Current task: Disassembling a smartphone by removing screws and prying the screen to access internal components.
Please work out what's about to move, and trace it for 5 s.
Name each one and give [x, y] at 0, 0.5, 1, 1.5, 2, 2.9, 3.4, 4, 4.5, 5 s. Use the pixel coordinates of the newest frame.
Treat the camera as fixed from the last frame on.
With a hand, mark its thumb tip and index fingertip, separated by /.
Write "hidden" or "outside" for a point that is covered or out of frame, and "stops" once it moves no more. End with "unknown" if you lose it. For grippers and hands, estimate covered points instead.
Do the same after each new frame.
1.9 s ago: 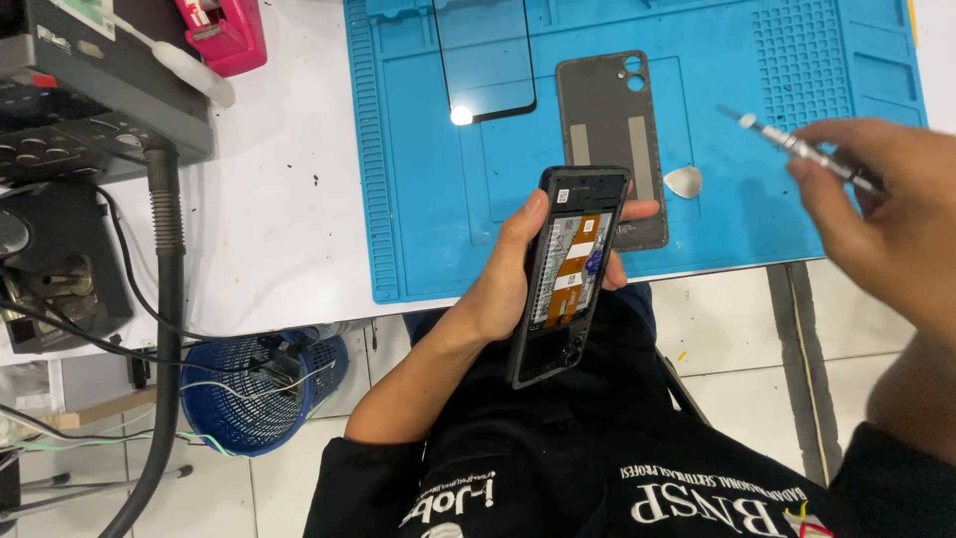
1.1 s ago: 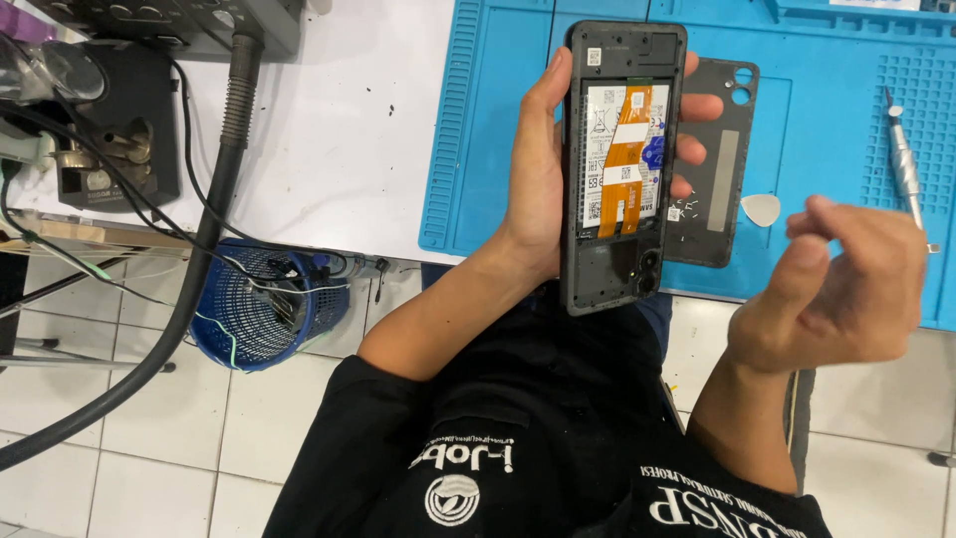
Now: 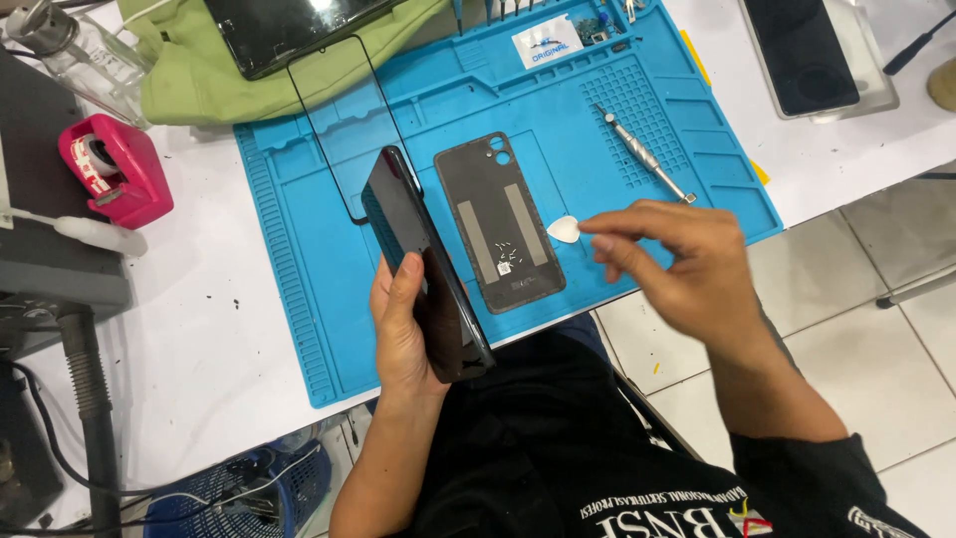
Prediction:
left hand: [416, 249]/[419, 240] [424, 256]/[437, 227] [428, 257]/[436, 228] [423, 262]/[430, 238] [422, 262]/[431, 243] [425, 261]/[425, 245] [427, 265]/[427, 233] [429, 259]/[410, 224] [453, 262]/[397, 216] [443, 265]/[399, 220]
right hand: [596, 238]/[581, 226] [601, 23]/[616, 9] unknown

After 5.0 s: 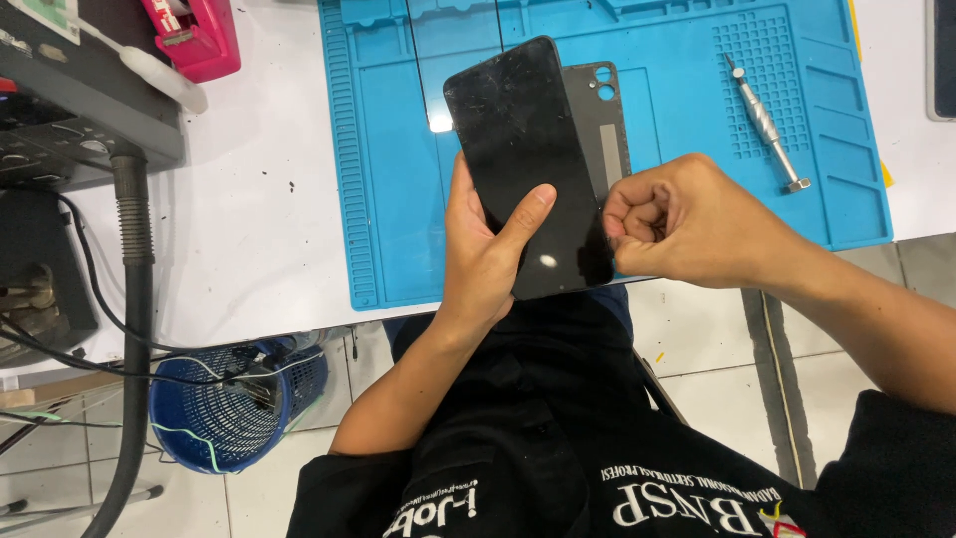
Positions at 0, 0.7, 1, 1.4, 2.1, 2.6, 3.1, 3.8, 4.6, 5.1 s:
black smartphone: [529, 167] [522, 163] [525, 167] [515, 165] [462, 172] [476, 175] [489, 181] [477, 176] [487, 175] [489, 177]
gray phone back cover: [600, 142] [600, 142] [600, 142] [600, 142] [600, 142] [600, 142] [600, 142] [580, 145] [598, 146] [661, 118]
black SIM card tray: hidden hidden [614, 224] [622, 221] [587, 157] [587, 157] [587, 157] [587, 157] [630, 145] [657, 138]
left hand: [540, 185]/[500, 126] [543, 180]/[489, 120] [542, 181]/[482, 121] [530, 175]/[474, 124] [451, 192]/[426, 138] [464, 191]/[444, 130] [486, 191]/[458, 128] [457, 193]/[439, 133] [468, 193]/[459, 137] [471, 193]/[453, 129]
right hand: [625, 252]/[625, 257] [608, 241]/[603, 211] [620, 236]/[601, 208] [653, 215]/[609, 210] [669, 139]/[657, 134] [723, 133]/[710, 131] outside [534, 199]/[611, 126] [565, 201]/[635, 107] [632, 169]/[709, 98]

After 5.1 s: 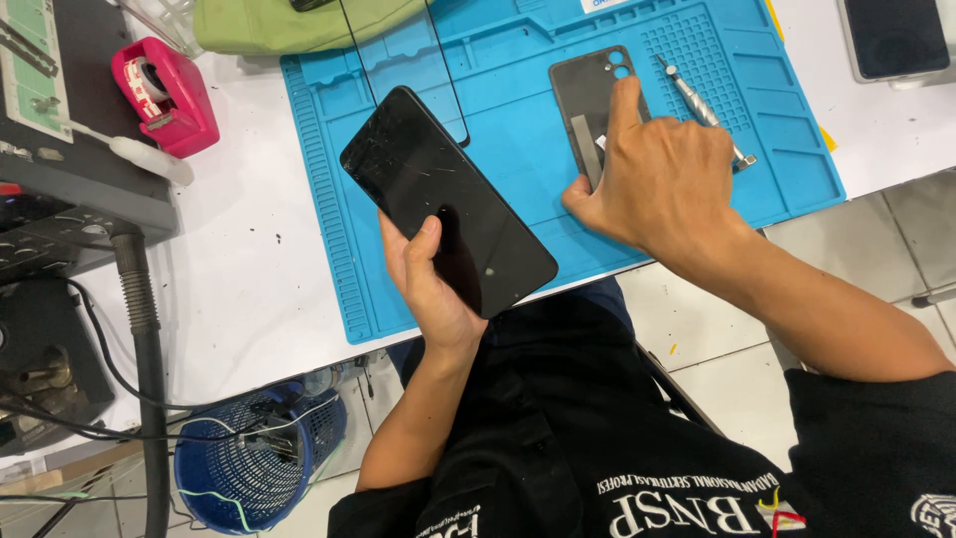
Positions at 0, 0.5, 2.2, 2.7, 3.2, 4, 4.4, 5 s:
black smartphone: [448, 202] [453, 200] [531, 181] [529, 185] [508, 183] [515, 146] [504, 156] [499, 168]
gray phone back cover: [600, 124] [641, 93] [672, 101] stops
black SIM card tray: [603, 142] [652, 113] [673, 97] stops
left hand: [433, 219]/[409, 165] [437, 218]/[412, 161] [550, 195]/[502, 140] [546, 195]/[500, 140] [541, 197]/[486, 144] [570, 168]/[470, 125] [568, 181]/[455, 139] [567, 194]/[447, 151]
right hand: [587, 173]/[642, 99] [635, 139]/[699, 87] unknown

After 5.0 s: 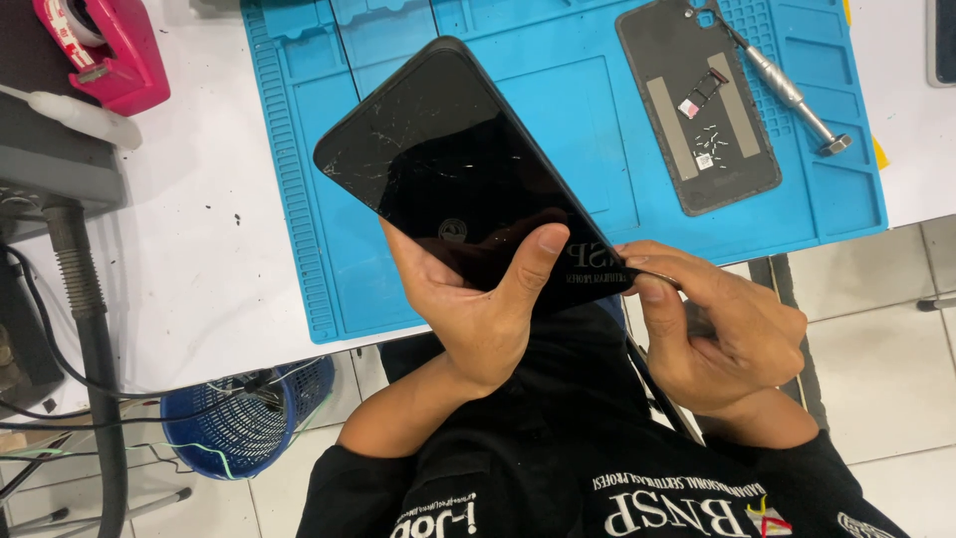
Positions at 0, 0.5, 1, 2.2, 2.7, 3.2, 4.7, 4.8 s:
black smartphone: [475, 185] [462, 223] [460, 258] [523, 229] [525, 246] [507, 255] [527, 257] [520, 260]
metal pry pick: [651, 275] [635, 278] hidden [635, 231] [628, 242] [609, 271] [626, 257] [620, 263]
left hand: [554, 227]/[414, 156] [538, 258]/[418, 213] [541, 275]/[432, 241] [534, 218]/[481, 178] [555, 247]/[495, 212] [561, 269]/[494, 236] [577, 275]/[517, 233] [574, 277]/[515, 243]
right hand: [652, 268]/[641, 258] [649, 273]/[642, 260] [632, 285]/[625, 267] [652, 236]/[633, 210] [632, 236]/[617, 220] [612, 260]/[610, 239] [641, 258]/[633, 232] [627, 262]/[623, 236]

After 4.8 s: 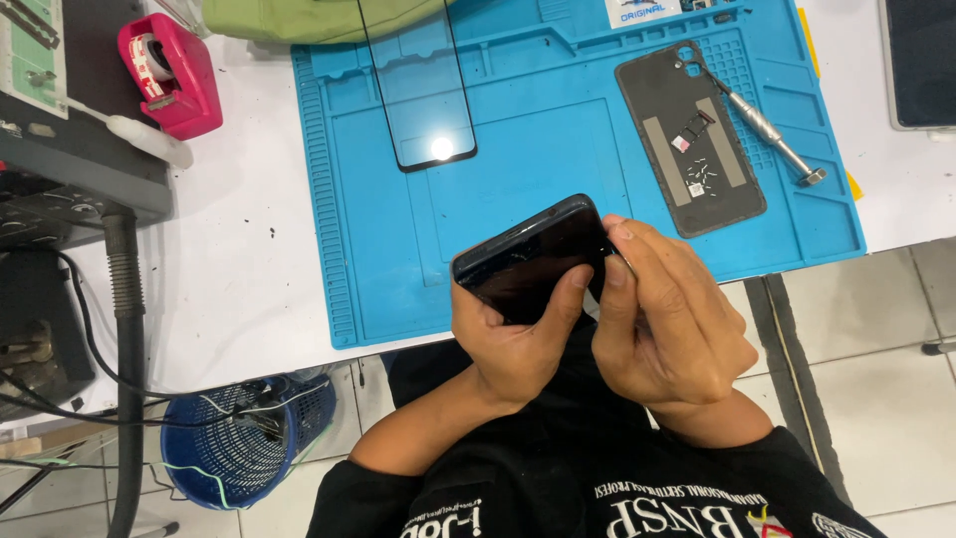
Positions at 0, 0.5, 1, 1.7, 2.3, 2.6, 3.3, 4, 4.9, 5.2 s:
black smartphone: [532, 263] [522, 272] [528, 271] [564, 276] [571, 287] [571, 290] [566, 295] [558, 292] [576, 304] [578, 312]
metal pry pick: [620, 259] [615, 264] [614, 257] [687, 233] [698, 246] [699, 252] [662, 274] [621, 279] [658, 264] [659, 279]
left hand: [580, 278]/[528, 248] [572, 284]/[518, 257] [577, 283]/[520, 256] [584, 295]/[539, 249] [589, 316]/[545, 259] [590, 318]/[546, 260] [593, 329]/[548, 277] [585, 320]/[536, 275] [600, 346]/[549, 288] [598, 350]/[558, 295]
right hand: [626, 257]/[622, 236] [617, 256]/[608, 237] [611, 245]/[606, 225] [707, 230]/[680, 221] [688, 242]/[665, 236] [689, 244]/[665, 238] [667, 245]/[650, 258] [636, 258]/[620, 254] [645, 261]/[640, 258] [651, 272]/[645, 273]

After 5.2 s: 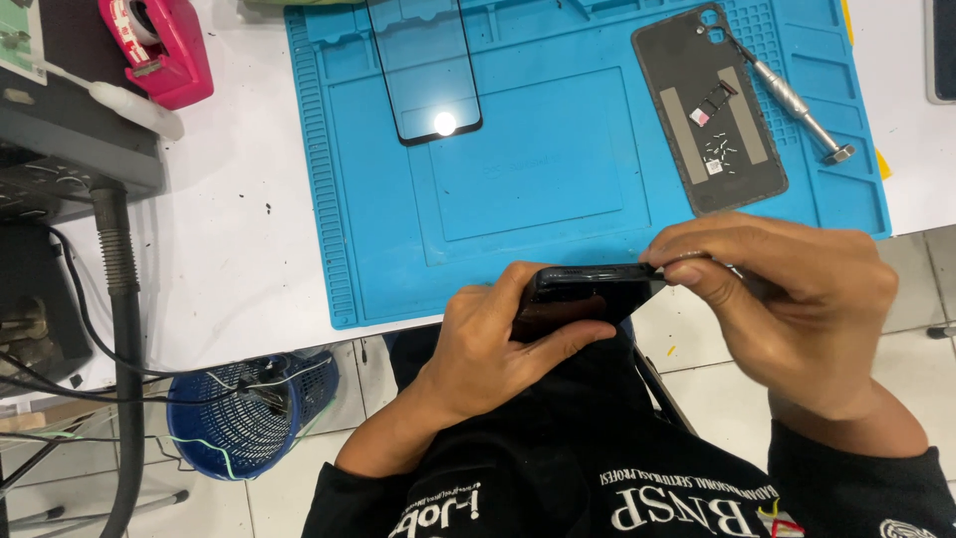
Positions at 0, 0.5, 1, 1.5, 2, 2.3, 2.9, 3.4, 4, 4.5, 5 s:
black smartphone: [586, 297] [578, 288] [577, 295] [573, 296] [585, 291] [589, 299] [571, 292] [584, 297] [517, 336] [483, 161] [421, 161]
metal pry pick: [674, 265] [698, 265] [684, 277] [658, 268] [694, 259] [626, 259] [589, 274] [612, 268] [595, 285] [612, 229] [611, 270]
left hand: [605, 338]/[565, 280] [602, 326]/[563, 270] [598, 327]/[549, 275] [600, 331]/[542, 275] [602, 335]/[567, 293] [612, 341]/[584, 292] [604, 334]/[568, 281] [603, 346]/[565, 298] [568, 328]/[564, 306] [460, 252]/[433, 151] [410, 165]/[428, 144]
right hand: [666, 258]/[658, 258] [706, 256]/[686, 255] [690, 268]/[676, 263] [656, 252]/[650, 249] [688, 248]/[676, 243] [622, 258]/[609, 254] [596, 264]/[589, 258] [615, 262]/[608, 264] [598, 276]/[584, 284] [614, 229]/[596, 237] [615, 266]/[599, 251]

